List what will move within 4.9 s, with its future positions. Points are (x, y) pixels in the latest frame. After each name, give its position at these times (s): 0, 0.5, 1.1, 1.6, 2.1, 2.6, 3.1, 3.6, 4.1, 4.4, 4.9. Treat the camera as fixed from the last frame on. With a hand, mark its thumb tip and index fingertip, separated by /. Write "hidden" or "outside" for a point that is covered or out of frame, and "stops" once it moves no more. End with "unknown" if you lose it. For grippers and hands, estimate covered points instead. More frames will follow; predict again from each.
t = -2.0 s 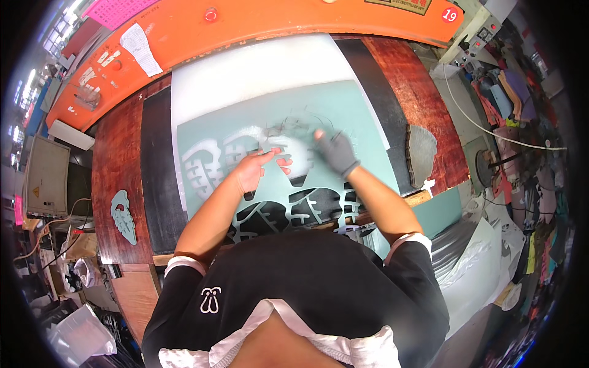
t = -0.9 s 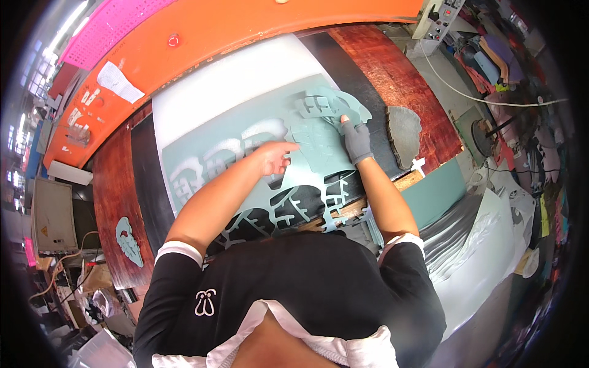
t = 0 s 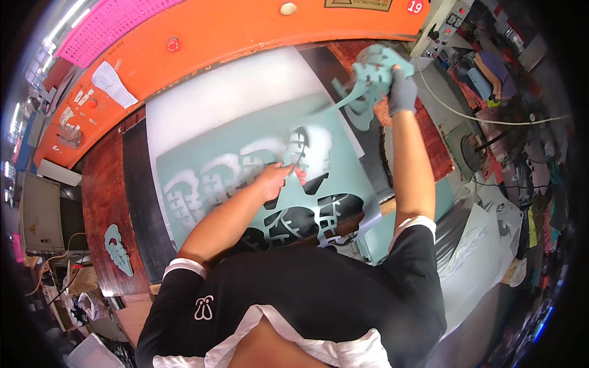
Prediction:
bunch of teal die-cut pieces: (370, 81) (284, 136) (276, 148) (284, 164) (339, 146) (328, 157) (321, 160) (291, 166) (246, 153) (252, 158) (246, 167)
teal sheet with cut-out holes: (262, 173) (235, 206) stops
left hand: (296, 166)/(297, 167) (307, 149)/(289, 121) (278, 163)/(265, 145) (245, 164)/(251, 151) (155, 172)/(165, 171) (143, 189)/(149, 184) (157, 183)/(166, 182) (186, 167)/(187, 153) (260, 192)/(238, 154) (240, 180)/(213, 144) (229, 175)/(219, 155)
right hand: (396, 66)/(391, 68) (282, 150)/(288, 128) (284, 161)/(281, 150) (300, 148)/(291, 146) (372, 143)/(358, 125) (359, 153)/(346, 139) (350, 158)/(337, 144) (316, 147)/(308, 140) (236, 167)/(246, 146) (262, 142)/(252, 136) (242, 159)/(238, 153)

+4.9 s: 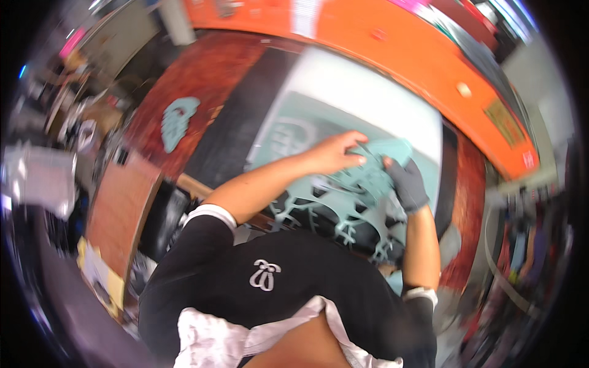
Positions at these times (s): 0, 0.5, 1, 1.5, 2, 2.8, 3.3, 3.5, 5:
bunch of teal die-cut pieces: (375, 167) (275, 63) (205, 131) (205, 131) (205, 131) hidden hidden hidden hidden
teal sheet with cut-out holes: (336, 179) (339, 173) (337, 169) (339, 189) (334, 203) (351, 260) (315, 318) (290, 349) (177, 361)
left hand: (364, 161)/(364, 141) (287, 175)/(285, 159) (286, 174)/(286, 156) (258, 169)/(249, 153) (241, 188)/(241, 189) (330, 185)/(317, 184) (350, 279)/(345, 272) (342, 336)/(341, 331) outside
right hand: (388, 161)/(381, 153) (277, 48)/(279, 46) (244, 167)/(234, 149) (419, 236)/(425, 237) (421, 252)/(417, 252) (374, 327)/(372, 320) outside/(279, 367) outside (112, 345)/(114, 343)

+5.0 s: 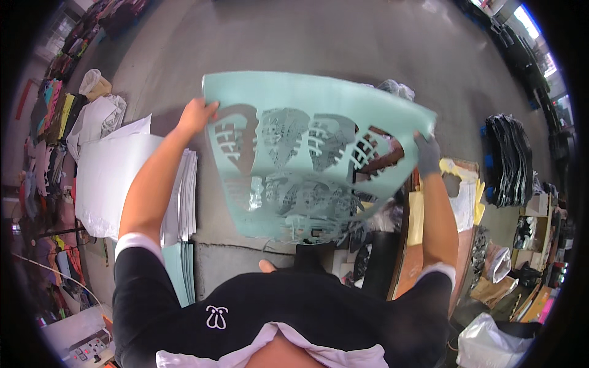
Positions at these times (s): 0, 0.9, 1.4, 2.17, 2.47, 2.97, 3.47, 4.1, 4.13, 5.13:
teal sheet with cut-out holes: (308, 152) (285, 163) (285, 163) hidden hidden hidden hidden hidden hidden hidden
uncut teal sheet: (141, 271) (141, 271) (141, 271) (141, 271) (139, 268) (114, 281) (107, 283) (91, 283) (89, 284) (94, 299)
left hand: (218, 104)/(213, 107) (207, 263)/(205, 260) (160, 282)/(161, 279) (194, 283)/(197, 285) (207, 279)/(206, 282) (204, 279)/(203, 281) (149, 295)/(150, 286) (124, 288)/(127, 286) (124, 288)/(128, 286) (135, 338)/(139, 330)
right hand: (417, 133)/(414, 130) (318, 212)/(325, 213) (176, 240)/(180, 233) (188, 252)/(189, 247) (193, 242)/(197, 238) (157, 264)/(159, 261) (135, 281)/(138, 282) (114, 267)/(116, 268) (114, 268)/(116, 269) (140, 261)/(140, 261)

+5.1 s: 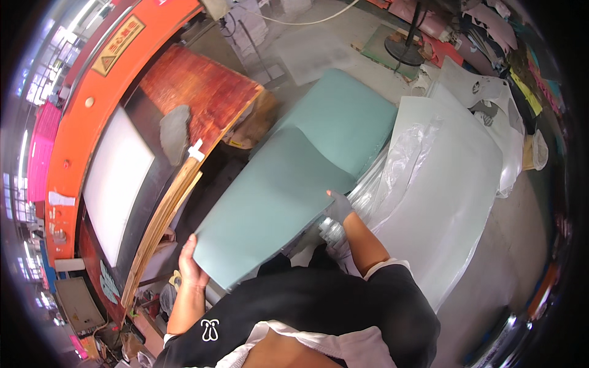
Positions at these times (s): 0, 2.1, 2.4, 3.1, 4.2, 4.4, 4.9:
uncut teal sheet: (271, 202) (91, 245) (131, 216) (128, 215) (133, 200) (136, 203) (145, 208)
left hand: (189, 234)/(205, 233) (148, 336)/(149, 328) (171, 325)/(176, 327) (148, 250)/(137, 242) (127, 261)/(122, 261) (134, 276)/(129, 279) (132, 277)/(126, 279)
right hand: (321, 202)/(323, 192) (77, 263)/(91, 255) (156, 256)/(163, 250) (126, 167)/(126, 162) (155, 173)/(157, 155) (152, 160)/(153, 146) (141, 141)/(144, 132)

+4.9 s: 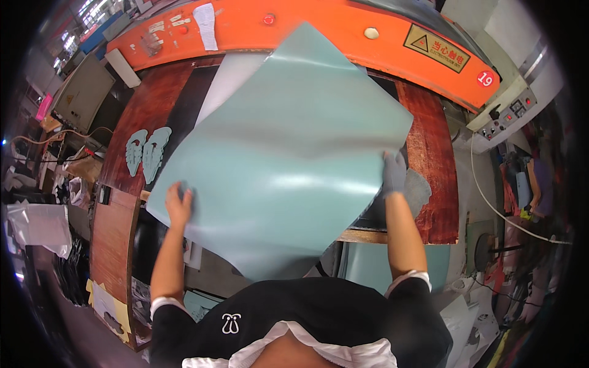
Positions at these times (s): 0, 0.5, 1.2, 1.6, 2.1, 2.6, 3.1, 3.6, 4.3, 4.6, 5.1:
uncut teal sheet: (285, 166) (292, 165) (294, 160) (297, 157) (288, 142) (274, 142) (294, 127) (289, 131) (287, 140) (286, 140) (290, 129)
left hand: (191, 191)/(179, 182) (181, 168)/(175, 175) (192, 211)/(197, 207) (209, 171)/(216, 174) (214, 145)/(214, 148) (200, 149)/(194, 146) (215, 127)/(208, 128) (201, 117)/(205, 114) (209, 144)/(198, 138) (203, 161)/(192, 158) (201, 156)/(196, 147)
right hand: (385, 154)/(387, 145) (388, 201)/(390, 189) (384, 130)/(385, 123) (396, 188)/(409, 179) (390, 131)/(391, 125) (377, 172)/(387, 173) (386, 140)/(391, 145) (387, 155)/(391, 163) (389, 179)/(394, 179) (435, 162)/(443, 160) (375, 173)/(388, 176)

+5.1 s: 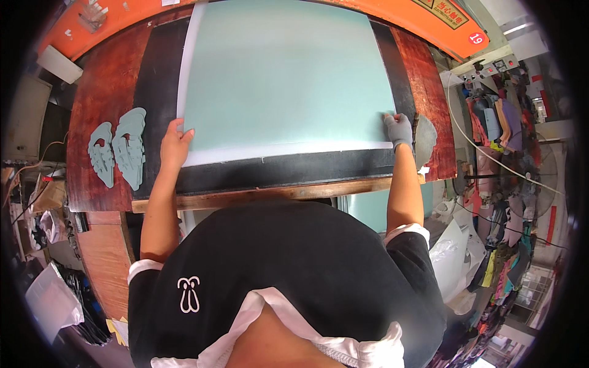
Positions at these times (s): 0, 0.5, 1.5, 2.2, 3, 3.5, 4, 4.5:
gray cutting die: (424, 141) (424, 141) (418, 139) (386, 105) (216, 99) (218, 102) (215, 96) (215, 96)
left hand: (191, 132)/(180, 122) (187, 144)/(182, 133) (313, 145)/(314, 118) (194, 153)/(191, 142) (187, 95)/(182, 80) (190, 73)/(196, 69) (175, 99)/(173, 88) (180, 93)/(174, 99)
right hand: (384, 118)/(393, 119) (383, 117)/(393, 123) (406, 133)/(425, 130) (384, 102)/(391, 89) (230, 140)/(240, 98) (228, 151)/(226, 112) (262, 157)/(266, 132) (292, 79)/(297, 83)

